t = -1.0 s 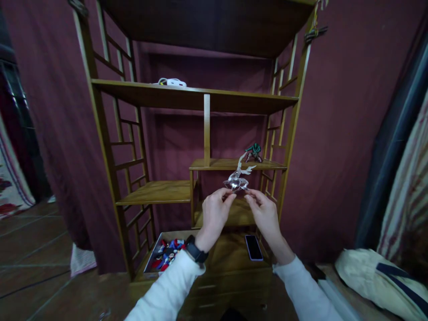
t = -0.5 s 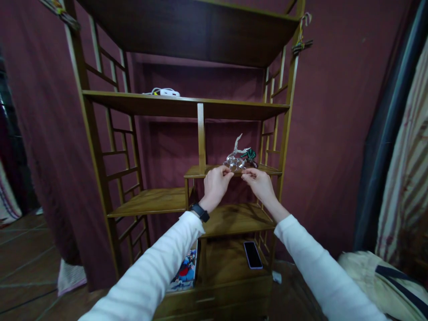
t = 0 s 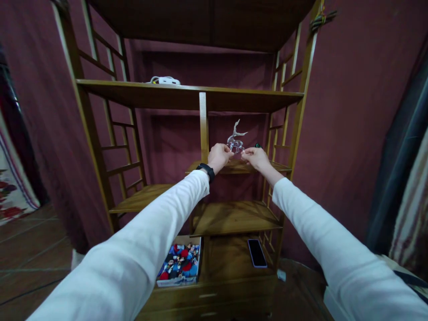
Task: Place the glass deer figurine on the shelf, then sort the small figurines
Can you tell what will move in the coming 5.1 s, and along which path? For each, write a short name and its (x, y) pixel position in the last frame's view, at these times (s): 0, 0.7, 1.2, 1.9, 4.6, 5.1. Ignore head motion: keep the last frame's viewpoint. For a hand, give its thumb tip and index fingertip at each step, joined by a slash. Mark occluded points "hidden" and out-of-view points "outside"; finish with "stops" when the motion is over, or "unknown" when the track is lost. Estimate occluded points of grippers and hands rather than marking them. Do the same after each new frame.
clear glass deer figurine: (235, 144) (224, 150) stops
left hand: (235, 155)/(231, 155) (226, 159)/(224, 159) unknown
right hand: (241, 156)/(242, 155) (232, 159)/(232, 159) stops

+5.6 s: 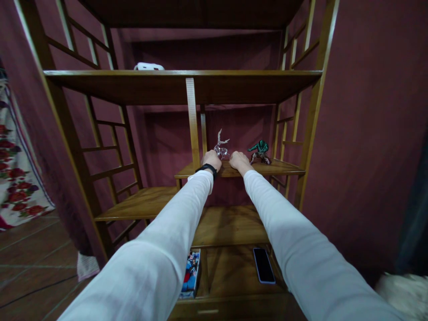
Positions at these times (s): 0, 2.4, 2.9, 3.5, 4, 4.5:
right hand: (231, 161)/(232, 159) outside outside outside (193, 306)/(187, 307) (187, 276)/(184, 277)

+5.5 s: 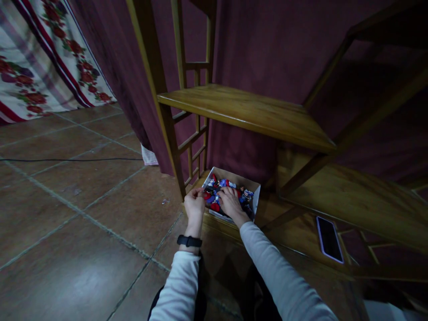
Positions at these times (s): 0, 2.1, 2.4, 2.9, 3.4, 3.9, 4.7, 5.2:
small white figurine with dark hair: hidden hidden hidden (241, 198) (248, 206) (255, 205) (258, 207) (260, 202)
right hand: (220, 200)/(217, 196) (243, 198)/(238, 195) (243, 196)/(238, 194) (244, 194)/(237, 196) (246, 207)/(243, 207) (252, 205)/(256, 208) (258, 206)/(258, 205) (262, 203)/(262, 200)

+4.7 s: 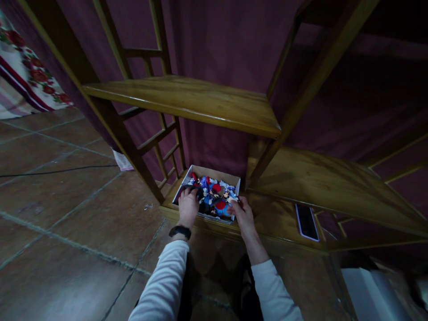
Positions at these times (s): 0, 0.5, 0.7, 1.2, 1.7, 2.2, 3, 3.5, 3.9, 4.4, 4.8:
small white figurine with dark hair: (234, 201) (236, 196) (236, 195) (236, 196) (228, 202) (225, 200) (230, 199) stops
round blue figurine base: hidden hidden hidden hidden (209, 207) (215, 204) (215, 198) (216, 197) stops
left hand: (198, 198)/(202, 190) (228, 209)/(232, 208) (231, 206)/(235, 203) (233, 206)/(236, 205) (207, 206)/(207, 203) (215, 205)/(215, 202) (213, 199)/(213, 198) (215, 200)/(215, 188) (220, 202)/(217, 188) (220, 200)/(217, 190) (216, 196)/(216, 196)

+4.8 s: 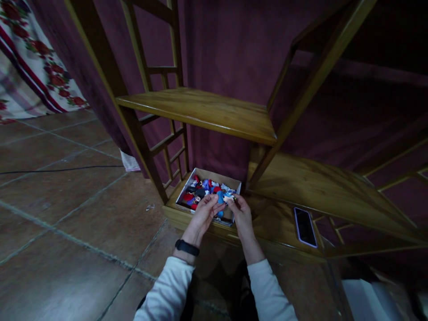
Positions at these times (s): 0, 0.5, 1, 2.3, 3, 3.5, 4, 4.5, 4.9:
round blue figurine base: (221, 198) (221, 199) (221, 199) (220, 199) (220, 200) (219, 201) (222, 199) (219, 208) (218, 208)
left hand: (218, 197)/(218, 198) (220, 198)/(220, 199) (221, 198)/(220, 201) (224, 202)/(224, 201) (223, 203)/(224, 202) (222, 204)/(223, 203) (223, 203)/(223, 200) (219, 203)/(218, 204) (218, 206)/(217, 207)
right hand: (230, 200)/(231, 195) (230, 201)/(230, 195) (230, 201)/(231, 196) (229, 203)/(230, 198) (227, 205)/(228, 198) (227, 205)/(224, 200) (227, 204)/(226, 198) (223, 206)/(223, 199) (222, 207)/(221, 202)

